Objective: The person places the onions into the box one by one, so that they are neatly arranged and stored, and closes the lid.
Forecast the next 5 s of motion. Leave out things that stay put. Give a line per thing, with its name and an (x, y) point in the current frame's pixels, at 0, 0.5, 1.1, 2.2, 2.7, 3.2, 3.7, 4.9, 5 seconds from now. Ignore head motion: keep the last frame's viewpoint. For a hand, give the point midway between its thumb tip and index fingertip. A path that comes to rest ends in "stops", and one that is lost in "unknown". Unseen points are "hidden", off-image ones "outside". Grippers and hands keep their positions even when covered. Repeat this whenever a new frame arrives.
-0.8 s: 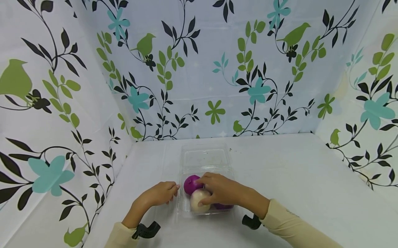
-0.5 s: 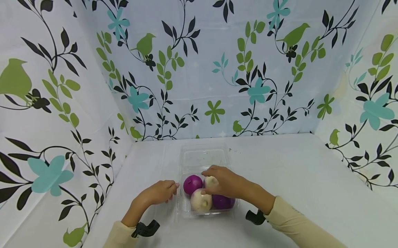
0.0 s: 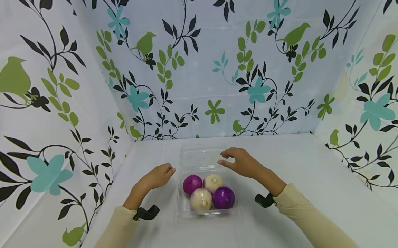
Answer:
clear plastic clamshell box lid: (204, 158) (204, 158) (204, 157) (204, 145) (204, 147) (206, 159) (208, 177) (209, 188) (209, 188)
left hand: (171, 172) (173, 158) (177, 157) (174, 150) (170, 153) (169, 165) (170, 193) (172, 213) (172, 213)
right hand: (217, 159) (229, 152) (227, 154) (229, 147) (232, 148) (236, 158) (240, 187) (240, 207) (239, 208)

